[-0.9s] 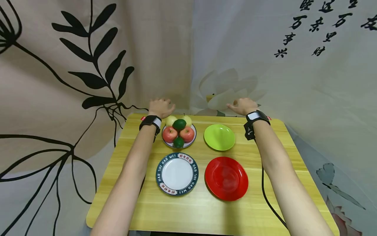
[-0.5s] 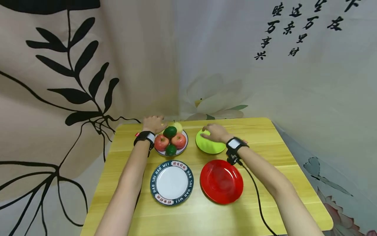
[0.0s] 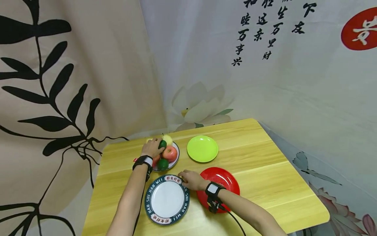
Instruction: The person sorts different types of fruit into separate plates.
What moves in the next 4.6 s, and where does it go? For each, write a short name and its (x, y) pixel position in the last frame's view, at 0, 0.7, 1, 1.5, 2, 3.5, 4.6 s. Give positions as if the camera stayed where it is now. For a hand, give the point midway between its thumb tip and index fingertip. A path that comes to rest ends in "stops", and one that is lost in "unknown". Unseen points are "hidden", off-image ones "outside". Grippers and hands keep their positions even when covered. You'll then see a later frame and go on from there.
dark green avocado: (162, 144) (160, 144) (154, 155) (159, 195) (157, 189) stops
dark green avocado: (163, 164) (163, 164) (163, 164) (163, 164) (163, 164) (173, 191) (170, 202)
left hand: (164, 143) (163, 144) (158, 156) (164, 195) (169, 179) (178, 193) (177, 165)
right hand: (181, 181) (182, 183) (181, 182) (181, 181) (183, 178) (187, 186) (200, 169)

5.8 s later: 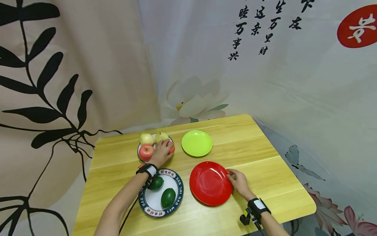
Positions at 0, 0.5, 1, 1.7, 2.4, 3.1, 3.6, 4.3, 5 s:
red apple: (169, 148) (204, 162) (219, 174) (216, 175) stops
red apple: (146, 153) (146, 153) (146, 153) (146, 153) (148, 151) (185, 162) (202, 179) (200, 182) (200, 182)
left hand: (174, 149) (210, 167) (225, 180) (173, 148) (153, 151) (191, 165) (208, 183) (199, 168) (164, 135)
right hand: (228, 174) (227, 173) (227, 173) (226, 173) (227, 173) (227, 173) (227, 173) (227, 163) (211, 138)

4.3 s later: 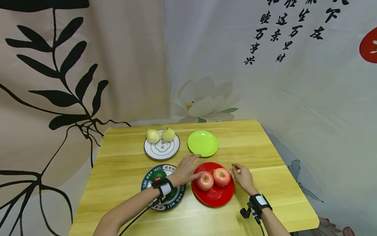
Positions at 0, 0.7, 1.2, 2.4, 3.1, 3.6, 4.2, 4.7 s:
yellow pear: (168, 134) (168, 134) (170, 135) (212, 142) stops
yellow pear: (153, 136) (153, 136) (153, 136) (153, 136) (153, 136) (153, 136) (151, 133) (165, 130)
left hand: (205, 168) (173, 131) (174, 135) (216, 144) (211, 144) (172, 135) (160, 136) (173, 136)
right hand: (233, 167) (218, 140) (219, 144) stops

